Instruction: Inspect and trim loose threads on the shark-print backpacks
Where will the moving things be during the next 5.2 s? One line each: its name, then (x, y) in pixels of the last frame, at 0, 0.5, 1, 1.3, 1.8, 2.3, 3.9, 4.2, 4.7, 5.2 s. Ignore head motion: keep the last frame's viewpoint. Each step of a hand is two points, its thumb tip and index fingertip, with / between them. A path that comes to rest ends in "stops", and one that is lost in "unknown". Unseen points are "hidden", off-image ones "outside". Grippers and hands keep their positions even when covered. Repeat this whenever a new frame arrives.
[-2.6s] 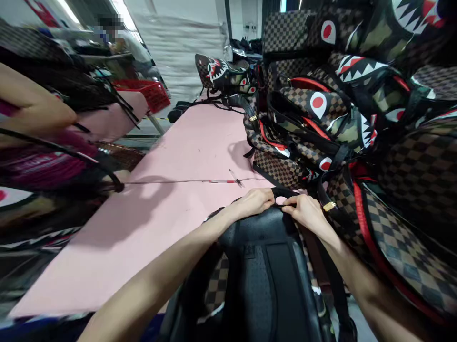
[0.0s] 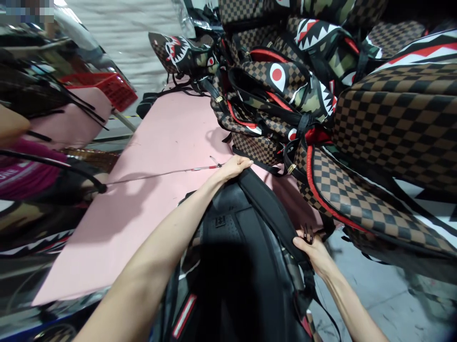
checkered shark-print backpack with black padded back: (239, 261) (238, 282) (235, 309) (232, 311) (211, 285) (195, 280) (185, 314) outside outside outside
small black thread snips: (308, 235) (308, 246) (287, 223) (284, 221) (289, 198) (287, 192) stops
small white cloth pad: hidden hidden hidden hidden hidden hidden hidden (231, 283) (201, 282) (171, 282)
left hand: (255, 162)/(240, 166) (256, 214)/(257, 218) (271, 231)/(263, 223) (266, 232)/(260, 223) (190, 309)/(195, 293) (140, 332)/(152, 320) (159, 283)/(166, 269) (180, 284)/(183, 274) (186, 292)/(188, 282) (185, 285)/(186, 306)
right hand: (293, 239)/(288, 238) (291, 255)/(289, 258) (273, 229)/(279, 235) (270, 234)/(278, 237) (289, 199)/(288, 193) (248, 241)/(243, 240) (277, 253)/(276, 248) (236, 291)/(235, 268) (214, 309)/(209, 307) (167, 279)/(172, 268)

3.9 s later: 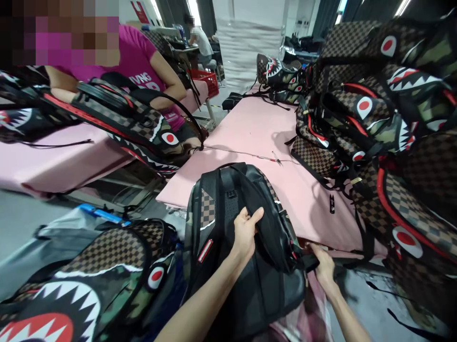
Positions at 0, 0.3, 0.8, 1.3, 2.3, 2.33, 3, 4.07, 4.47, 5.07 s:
checkered shark-print backpack with black padded back: (246, 247) (245, 258) (247, 265) (250, 268) (257, 253) (257, 251) (252, 255) (253, 250) (246, 229) (234, 207)
small black thread snips: (332, 203) (332, 203) (332, 203) (332, 203) (332, 203) (332, 203) (332, 203) (316, 187) (309, 180) (236, 151)
small white cloth pad: hidden (302, 233) (284, 223) (267, 214) hidden hidden hidden hidden hidden hidden
left hand: (264, 210)/(260, 208) (269, 218)/(264, 217) (273, 225)/(269, 222) (262, 224)/(268, 234) (260, 225)/(257, 227) (262, 225)/(258, 225) (269, 227)/(266, 232) (208, 233)/(202, 211) (196, 175)/(199, 172) (218, 161)/(220, 157)
right hand: (311, 248)/(311, 244) (309, 237)/(304, 227) (285, 245)/(277, 244) (269, 210)/(267, 207) (307, 250)/(300, 241) (308, 249)/(301, 241) (275, 229)/(281, 233) unknown

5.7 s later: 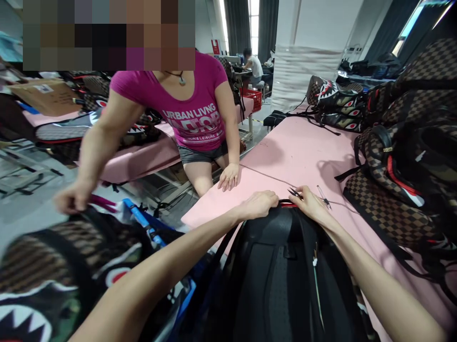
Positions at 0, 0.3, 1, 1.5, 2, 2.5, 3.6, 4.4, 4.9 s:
checkered shark-print backpack with black padded back: (282, 280) (282, 281) (285, 285) (278, 299) outside outside outside outside outside
small black thread snips: (296, 194) (288, 202) hidden hidden (278, 193) (297, 280) (334, 288) outside outside
left hand: (273, 204)/(276, 207) (272, 203)/(274, 207) (272, 199)/(274, 202) (237, 221)/(242, 225) (174, 311)/(198, 307) outside (290, 332)/(302, 309) (332, 281)/(317, 279) (348, 315)/(333, 295)
right hand: (291, 195)/(294, 190) (288, 206)/(287, 204) (285, 204)/(285, 207) (257, 200)/(250, 198) (265, 206)/(271, 206) (264, 298)/(260, 279) (333, 300)/(320, 278) outside outside

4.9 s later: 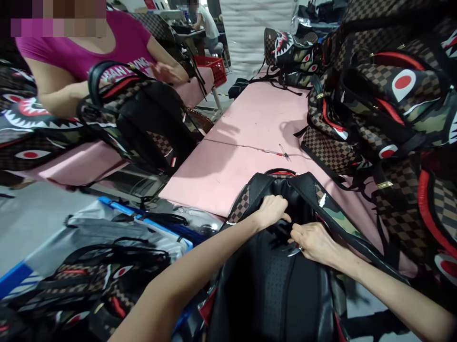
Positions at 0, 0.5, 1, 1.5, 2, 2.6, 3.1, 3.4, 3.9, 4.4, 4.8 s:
checkered shark-print backpack with black padded back: (278, 266) (278, 261) (277, 259) (277, 257) (276, 258) (276, 258) (275, 261) (279, 269) (283, 308) (285, 279) (285, 288)
small black thread snips: (295, 250) (304, 205) (299, 207) (294, 209) (289, 210) (294, 214) (298, 218) (301, 220) (323, 340) hidden hidden
left hand: (290, 219)/(283, 212) (276, 215)/(279, 217) (276, 214)/(281, 218) (279, 244)/(284, 247) (284, 249)/(283, 252) (285, 250)/(281, 254) (284, 247)/(280, 251) (271, 222)/(270, 225) (271, 281)/(279, 273) outside/(270, 329) outside/(273, 331)
right hand: (294, 236)/(298, 243) (300, 212)/(299, 200) (291, 209)/(292, 210) (292, 210)/(291, 210) (294, 210)/(290, 207) (290, 212)/(290, 212) (289, 209)/(287, 205) (297, 224)/(297, 226) (316, 300)/(312, 293) (320, 321)/(315, 311) (320, 320)/(307, 316)

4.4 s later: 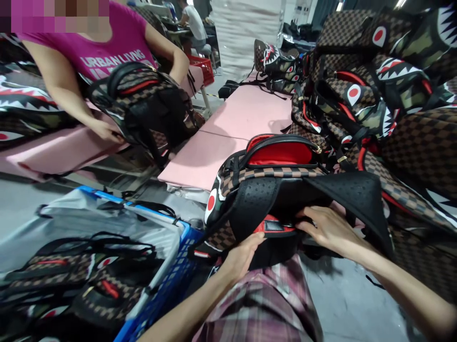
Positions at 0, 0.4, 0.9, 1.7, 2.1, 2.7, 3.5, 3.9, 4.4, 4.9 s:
checkered shark-print backpack with black padded back: (278, 204) (278, 207) (281, 208) (281, 206) (280, 206) (280, 206) (279, 206) (278, 198) (261, 195) (271, 190)
small black thread snips: hidden hidden hidden hidden hidden hidden hidden (272, 214) (345, 237) (307, 247)
left hand: (267, 233)/(269, 233) (267, 235)/(272, 231) (268, 233)/(274, 230) (268, 234)/(274, 229) (269, 233)/(274, 229) (268, 234)/(273, 228) (269, 233)/(272, 225) (268, 234)/(269, 231) (240, 200)/(241, 194) (233, 234)/(229, 213)
right hand: (299, 222)/(297, 221) (299, 220)/(292, 224) (301, 220)/(295, 222) (288, 218)/(286, 218) (285, 220)/(283, 219) (287, 222)/(283, 220) (285, 218)/(282, 219) (272, 218)/(266, 218) (331, 239)/(322, 232) (299, 245)/(295, 238)

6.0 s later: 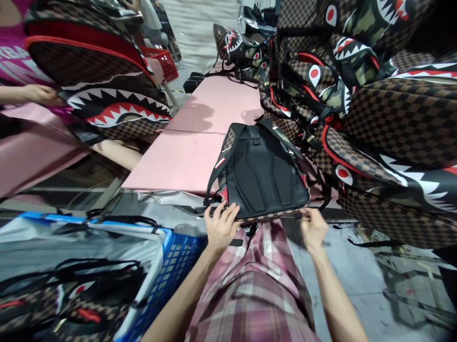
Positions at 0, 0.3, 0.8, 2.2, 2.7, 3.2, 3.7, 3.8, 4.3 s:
checkered shark-print backpack with black padded back: (263, 174) (263, 173) (264, 171) (263, 176) (259, 181) (256, 177) (258, 178) (258, 179) (258, 182)
small black thread snips: (303, 218) (310, 214) hidden (297, 214) (300, 214) (253, 185) (264, 178) (265, 176) (274, 170)
left hand: (239, 220)/(241, 207) (254, 220)/(254, 213) (258, 214)/(257, 217) (251, 204)/(250, 199) (222, 178)/(226, 171) (229, 177)/(231, 179) (224, 177)/(226, 180) (225, 177)/(227, 181) (214, 179)/(212, 177)
right hand: (302, 214)/(298, 212) (303, 215)/(312, 205) (276, 218)/(274, 214) (289, 213)/(290, 209) (290, 212)/(291, 211) (247, 186)/(247, 184) (235, 177)/(236, 179) (233, 176)/(234, 179) (274, 172)/(276, 167)

